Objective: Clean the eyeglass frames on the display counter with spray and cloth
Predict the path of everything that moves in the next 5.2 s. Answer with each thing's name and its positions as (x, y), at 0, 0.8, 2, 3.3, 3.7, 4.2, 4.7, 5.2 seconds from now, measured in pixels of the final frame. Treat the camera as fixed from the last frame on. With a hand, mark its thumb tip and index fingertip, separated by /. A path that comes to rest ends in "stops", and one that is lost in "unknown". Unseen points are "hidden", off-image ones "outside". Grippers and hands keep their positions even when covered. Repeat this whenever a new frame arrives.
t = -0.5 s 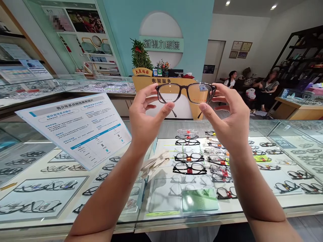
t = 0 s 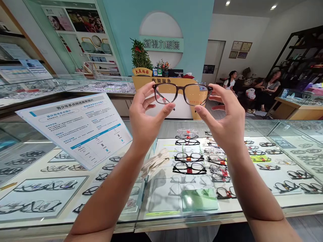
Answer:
dark-framed eyeglasses: (182, 94) (175, 97) (180, 98) (184, 100) (187, 102) (189, 105) (192, 110) (194, 113)
left hand: (175, 109)/(155, 84) (175, 110)/(148, 85) (178, 111)/(153, 83) (180, 115)/(159, 89) (183, 110)/(164, 92) (188, 116)/(169, 91) (188, 128)/(170, 90) (191, 134)/(176, 95)
right hand: (197, 108)/(204, 84) (194, 108)/(192, 95) (210, 96)/(203, 86) (212, 95)/(202, 92) (214, 95)/(206, 89) (202, 102)/(198, 100) (201, 106)/(195, 110) (196, 112)/(196, 117)

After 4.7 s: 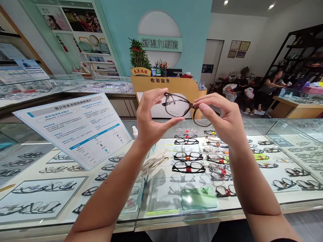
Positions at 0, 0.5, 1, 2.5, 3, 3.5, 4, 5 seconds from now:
dark-framed eyeglasses: (190, 109) (195, 111) (194, 112) (183, 106) (192, 143) (191, 148) stops
black-framed eyeglasses: (186, 142) (186, 142) (186, 142) (186, 142) (186, 142) (186, 142) (194, 141) (192, 128)
left hand: (186, 127)/(168, 89) (189, 133)/(175, 95) (188, 130)/(174, 93) (183, 108)/(181, 110) (190, 140)/(189, 143) (188, 146)/(187, 149) (190, 145)/(187, 146) (188, 126)/(187, 128)
right hand: (198, 105)/(193, 109) (194, 112)/(194, 116) (193, 115)/(190, 118) (195, 108)/(190, 108) (207, 108)/(204, 109) (207, 113)/(207, 118) (199, 116)/(203, 116) (199, 117)/(206, 118)

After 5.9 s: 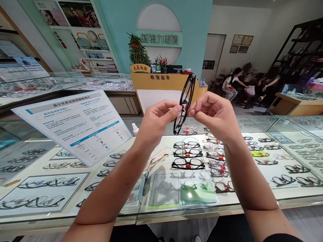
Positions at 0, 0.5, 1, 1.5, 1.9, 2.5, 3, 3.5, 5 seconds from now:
black-framed eyeglasses: (185, 105) (186, 106) (187, 106) (176, 103) (174, 104) (178, 104) (176, 104) (171, 100) (181, 103)
left hand: (186, 107)/(181, 109) (189, 109)/(181, 111) (187, 108)/(179, 110) (176, 105)/(169, 107) (173, 107)/(166, 109) (180, 107)/(175, 108) (177, 106)/(172, 107) (172, 102)/(168, 104) (184, 108)/(178, 111)
right hand: (191, 115)/(198, 112) (188, 116)/(196, 112) (192, 117)/(200, 112) (204, 101)/(214, 101) (216, 94)/(220, 94) (190, 108)/(183, 111) (191, 111)/(177, 107) (192, 112)/(185, 115) (172, 120)/(173, 113)

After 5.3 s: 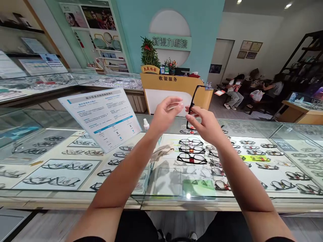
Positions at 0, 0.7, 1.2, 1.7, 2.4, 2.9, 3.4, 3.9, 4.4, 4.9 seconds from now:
black-framed eyeglasses: (192, 107) (198, 120) (192, 125) (182, 131) (189, 126) stops
small white spray bottle: (146, 125) (157, 126) (165, 126) (172, 131) (177, 135) (151, 121) (146, 124) stops
beige cleaning cloth: (161, 152) (161, 152) (161, 152) (161, 152) (161, 152) (161, 152) (161, 152) (161, 152) (165, 151) (168, 147)
right hand: (185, 115)/(184, 112) (197, 122)/(191, 121) (191, 127)/(185, 129) (182, 133)/(177, 138) (189, 126)/(181, 129) (191, 125)/(184, 128) stops

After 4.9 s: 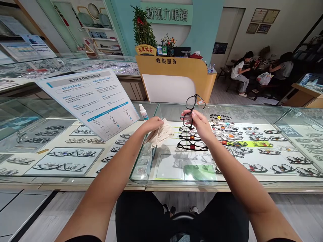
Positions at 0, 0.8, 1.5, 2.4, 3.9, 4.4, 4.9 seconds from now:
black-framed eyeglasses: (190, 111) (188, 111) (194, 78) (195, 78) (193, 73) stops
beige cleaning cloth: (165, 136) (176, 123) hidden hidden (181, 78) hidden hidden
right hand: (191, 110)/(184, 114) (190, 111)/(181, 114) (194, 73)/(182, 82) (195, 76)/(182, 78) (194, 76)/(182, 73) (193, 72)/(182, 72) (197, 68)/(186, 75)

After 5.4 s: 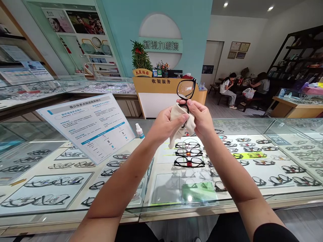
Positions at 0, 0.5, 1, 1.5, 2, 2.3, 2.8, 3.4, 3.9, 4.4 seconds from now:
black-framed eyeglasses: (185, 101) (184, 102) (185, 101) (186, 99) (183, 101) (182, 102) (185, 101) (184, 101) (188, 102) (179, 113)
beige cleaning cloth: (180, 123) (180, 123) (181, 125) (184, 120) (182, 120) (182, 122) (181, 125) (182, 124) (173, 119) (168, 119)
left hand: (194, 118)/(187, 113) (191, 112)/(183, 117) (187, 113)/(186, 119) (196, 120)/(189, 110) (194, 114)/(185, 114) (189, 109)/(184, 115) (189, 114)/(187, 118) (184, 106)/(185, 114) (174, 100)/(180, 109) (169, 97)/(175, 107)
right hand: (187, 99)/(179, 103) (185, 102)/(177, 106) (191, 98)/(183, 104) (191, 97)/(184, 102) (188, 98)/(179, 104) (186, 100)/(179, 106) (190, 97)/(184, 104) (187, 98)/(181, 104) (192, 97)/(186, 104) (180, 109)/(177, 117)

